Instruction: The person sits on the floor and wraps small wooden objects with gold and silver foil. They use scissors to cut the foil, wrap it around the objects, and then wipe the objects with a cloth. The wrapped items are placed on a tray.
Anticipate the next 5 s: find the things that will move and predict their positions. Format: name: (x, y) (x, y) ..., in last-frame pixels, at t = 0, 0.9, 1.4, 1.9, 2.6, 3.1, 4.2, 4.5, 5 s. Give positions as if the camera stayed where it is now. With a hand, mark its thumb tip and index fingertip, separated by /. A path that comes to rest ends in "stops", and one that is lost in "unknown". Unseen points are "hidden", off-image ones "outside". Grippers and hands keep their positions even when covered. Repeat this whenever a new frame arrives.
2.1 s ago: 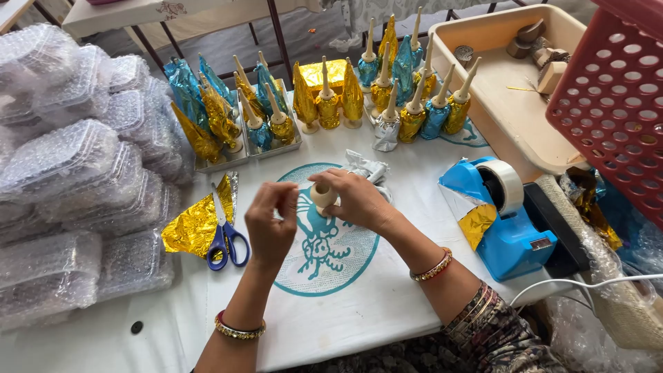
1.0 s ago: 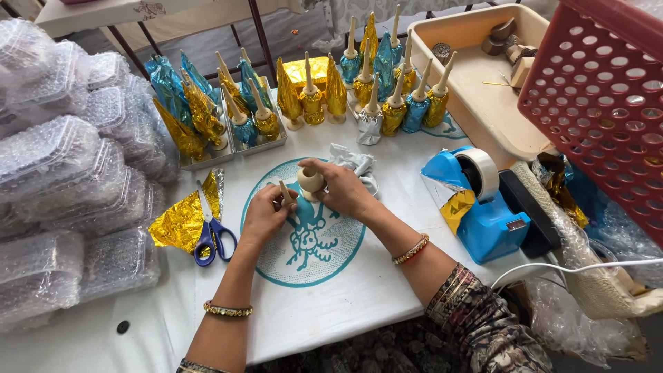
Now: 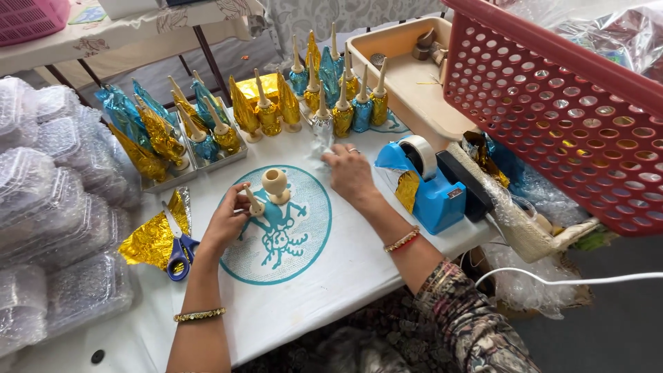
gold and silver foil piece: hidden hidden hidden (542, 165) hidden hidden hidden hidden (525, 169)
crumpled silver and gold foil sheet: (483, 153) (483, 153) (483, 153) (483, 153) (483, 153) (483, 153) (488, 128) (492, 126) (501, 132)
light grey cloth: (324, 155) (345, 162) stops
left hand: (248, 213)/(250, 184) (245, 210)/(242, 180) (246, 206)/(239, 178) stops
right hand: (334, 167)/(323, 158) (509, 146)/(497, 138) (510, 171)/(504, 151) (542, 146)/(551, 129) (519, 171)/(516, 127) (506, 148)/(499, 129) (500, 128)/(501, 104) (503, 127)/(506, 100) (541, 122)/(537, 100)

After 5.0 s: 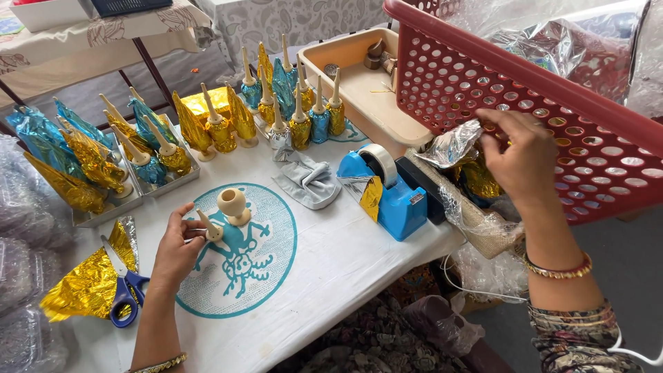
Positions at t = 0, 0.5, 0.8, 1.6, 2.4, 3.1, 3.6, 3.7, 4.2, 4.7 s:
gold and silver foil piece: (477, 178) (479, 175) (477, 171) (506, 143) (487, 180) (474, 212) (393, 205) (371, 204) (249, 231) (262, 246)
left hand: (203, 235)/(191, 204) (206, 234)/(192, 204) (206, 234)/(193, 204) (204, 235)/(191, 204) (335, 230)/(338, 208) (460, 211)/(464, 206) (393, 216)/(388, 203) (374, 215)/(370, 199) (239, 217)/(245, 226) (234, 238)/(234, 215)
right hand: (485, 135)/(480, 114) (501, 160)/(497, 149) (499, 164)/(498, 165) (511, 160)/(523, 165) (510, 182)/(510, 184) (484, 200)/(476, 186) (474, 194)/(477, 183) (427, 221)/(430, 208) (273, 244)/(266, 241) (289, 278)/(277, 273)

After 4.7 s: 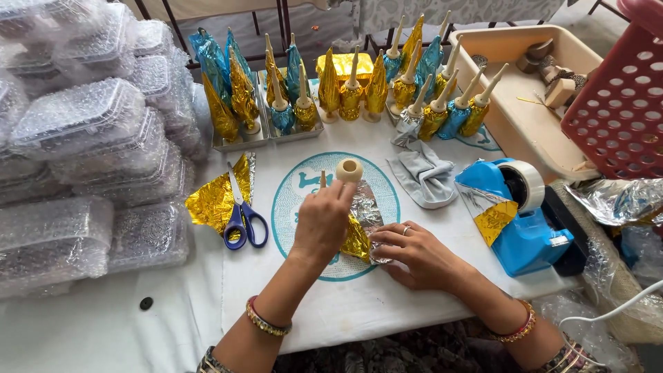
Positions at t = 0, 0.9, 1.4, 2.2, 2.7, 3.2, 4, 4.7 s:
wooden goblet-shaped base: (349, 172) (368, 154) (363, 191) (356, 209) (360, 198) stops
pointed wooden lid: (323, 181) (323, 181) (323, 181) (328, 190) (362, 176) (364, 172) (363, 176) (361, 178)
left hand: (341, 209)/(349, 187) (369, 253)/(370, 222) (368, 230)/(360, 226) (366, 233)/(346, 235) (370, 221)/(341, 178) (369, 203)/(360, 174) (364, 204)/(354, 178) (358, 206)/(361, 172)
right hand: (384, 267)/(374, 258) (362, 173)/(366, 145) (362, 202)/(355, 176) (323, 188)/(319, 165) (372, 152)/(369, 150) (361, 173)/(357, 138) (362, 187)/(362, 172) (364, 205)/(358, 179)

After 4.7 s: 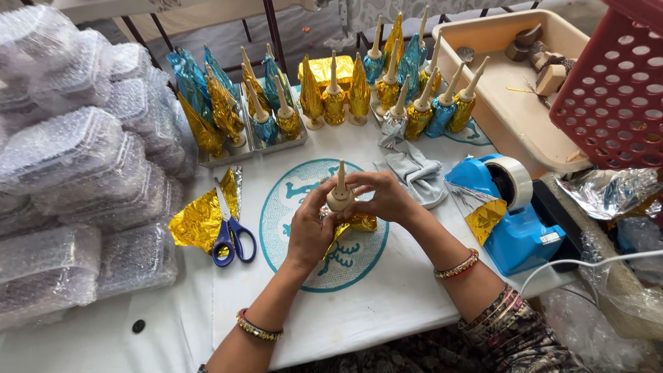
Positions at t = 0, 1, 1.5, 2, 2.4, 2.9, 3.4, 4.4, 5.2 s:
wooden goblet-shaped base: (341, 202) (355, 193) (352, 212) (349, 209) (351, 213) (347, 216) (347, 219) (347, 220) (347, 196)
pointed wooden lid: (341, 184) (345, 171) (333, 195) (330, 194) hidden hidden hidden (306, 217) (263, 235)
gold and silver foil piece: (353, 225) (358, 227) (364, 223) (364, 197) (354, 189) (347, 197) (345, 198) (340, 199) (332, 208)
left hand: (339, 213)/(338, 179) (337, 257)/(347, 246) (327, 241)/(345, 231) (331, 229)/(336, 226) (341, 226)/(343, 219) (323, 209)/(334, 200) (316, 226)/(329, 210) (283, 215)/(294, 208) (338, 238)/(328, 224)
right hand: (345, 211)/(337, 186) (352, 203)/(344, 170) (347, 224)/(339, 195) (339, 222)/(340, 194) (344, 229)/(332, 194) (348, 236)/(337, 205) (350, 239)/(334, 211) (352, 237)/(333, 212) (344, 221)/(339, 191)

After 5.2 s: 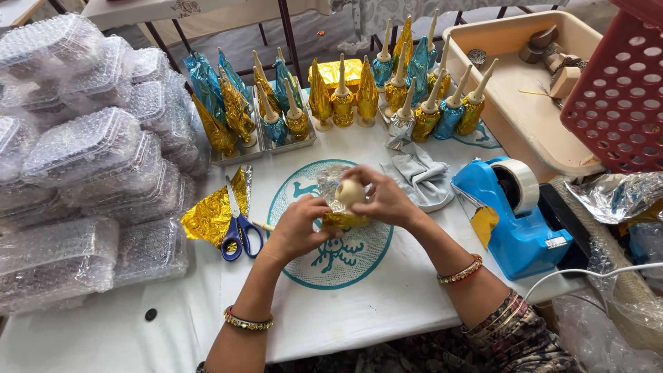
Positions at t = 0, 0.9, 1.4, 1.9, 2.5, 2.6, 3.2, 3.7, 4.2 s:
wooden goblet-shaped base: (351, 194) (360, 190) (350, 210) (350, 212) (345, 215) (345, 215) (349, 213) stops
gold and silver foil piece: (337, 205) (332, 204) (331, 202) (339, 179) (342, 187) stops
left hand: (342, 234)/(332, 221) (342, 241)/(354, 232) (327, 212)/(330, 201) (333, 208)/(311, 176) (328, 212)/(324, 211) (329, 212)/(325, 213) (331, 209)/(339, 210) (340, 213)/(348, 202) (337, 218)/(352, 198)
right hand: (348, 218)/(344, 188) (353, 188)/(354, 176) (337, 212)/(348, 198) (335, 214)/(351, 199) (338, 206)/(356, 194) (337, 207)/(355, 193) (346, 211)/(359, 193) (350, 194)/(351, 189) (359, 191)/(363, 185)

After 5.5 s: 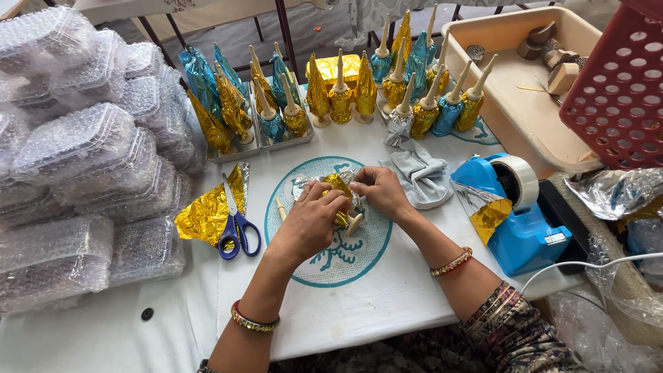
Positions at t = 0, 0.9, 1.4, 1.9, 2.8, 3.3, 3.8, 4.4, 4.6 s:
wooden goblet-shaped base: (346, 216) (341, 211) (336, 209) (330, 208) (333, 208) (333, 206) (335, 189) (331, 197) (332, 197)
gold and silver foil piece: (337, 194) (337, 204) (333, 205) (326, 206) (328, 207) (328, 205) (328, 189) (324, 195) (326, 196)
left hand: (330, 219)/(347, 207) (336, 219)/(342, 174) (340, 219)/(339, 192) (339, 215)/(330, 202) (326, 196)/(323, 188) (313, 201)/(317, 197) (324, 205)/(324, 187) (318, 194)/(312, 181) (317, 196)/(317, 195)
right hand: (351, 184)/(355, 186) (343, 195)/(342, 192) (345, 204)/(343, 202) (334, 231)/(334, 200) (335, 220)/(337, 197) (333, 217)/(329, 195) (337, 203)/(340, 178) (333, 211)/(331, 186) (334, 212)/(332, 186)

